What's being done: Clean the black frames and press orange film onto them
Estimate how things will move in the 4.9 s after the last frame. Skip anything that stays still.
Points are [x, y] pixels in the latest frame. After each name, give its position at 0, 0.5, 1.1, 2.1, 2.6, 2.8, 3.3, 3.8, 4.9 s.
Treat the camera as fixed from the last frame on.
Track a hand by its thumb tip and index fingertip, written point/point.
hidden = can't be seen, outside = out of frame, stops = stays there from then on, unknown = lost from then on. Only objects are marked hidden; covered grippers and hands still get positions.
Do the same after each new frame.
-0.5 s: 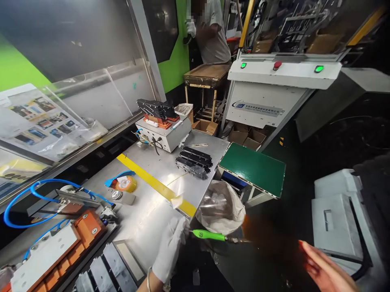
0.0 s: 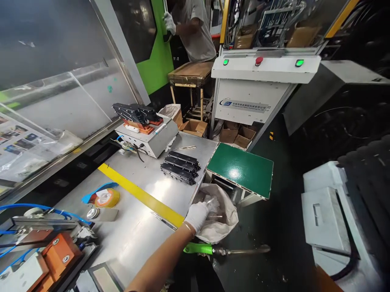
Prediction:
orange film strip: hidden hidden [92, 291] outside [71, 291] [79, 285] outside [50, 290] [54, 286]

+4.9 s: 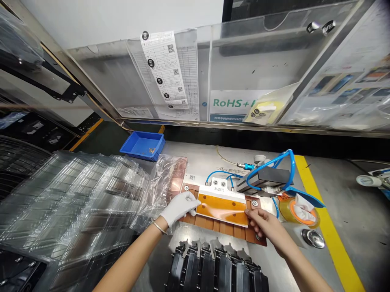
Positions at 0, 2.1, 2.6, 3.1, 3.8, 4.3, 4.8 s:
black plastic frame: [176, 269] hidden [223, 222] [223, 211] [222, 210] [222, 238] outside

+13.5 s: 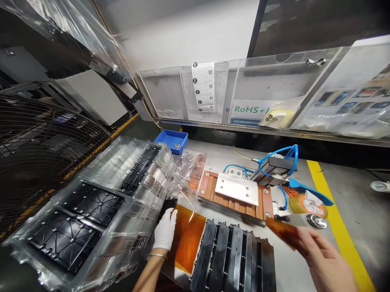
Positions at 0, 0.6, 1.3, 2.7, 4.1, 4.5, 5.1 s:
orange film strip: [286, 234] [245, 265] [240, 203] [237, 189] [237, 187] [237, 187] hidden
black plastic frame: [205, 255] [205, 255] [205, 255] [205, 255] [232, 214] [234, 198] [234, 190]
left hand: [174, 212]/[174, 211] [231, 246]/[231, 251] [220, 189]/[216, 194] [220, 179]/[216, 181] [240, 226]/[241, 227] unknown
right hand: [295, 228]/[291, 228] [234, 236]/[238, 243] [264, 200]/[268, 214] [282, 215]/[281, 217] unknown

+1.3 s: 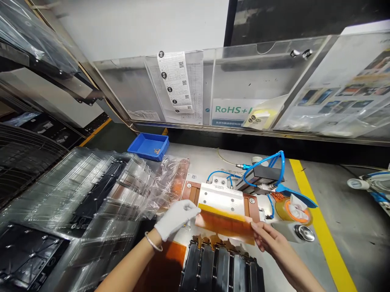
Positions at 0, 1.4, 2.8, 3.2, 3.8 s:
orange film strip: [224, 224] [221, 205] [221, 202] [221, 202] hidden
black plastic frame: [192, 268] [192, 268] [217, 232] [220, 210] [220, 201]
left hand: [201, 211]/[197, 216] [202, 194]/[198, 197] [225, 258]/[226, 256] unknown
right hand: [251, 222]/[256, 237] [270, 232]/[269, 233] unknown

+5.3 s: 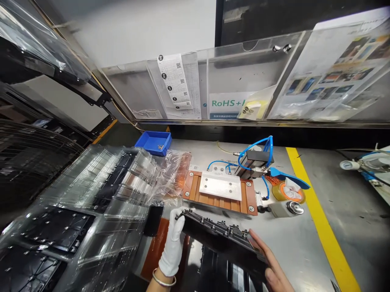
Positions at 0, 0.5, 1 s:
left hand: [181, 216]/[186, 211] [199, 238]/[206, 232] unknown
right hand: [264, 259]/[247, 234] [256, 265]/[247, 244] [240, 259]/[233, 240]

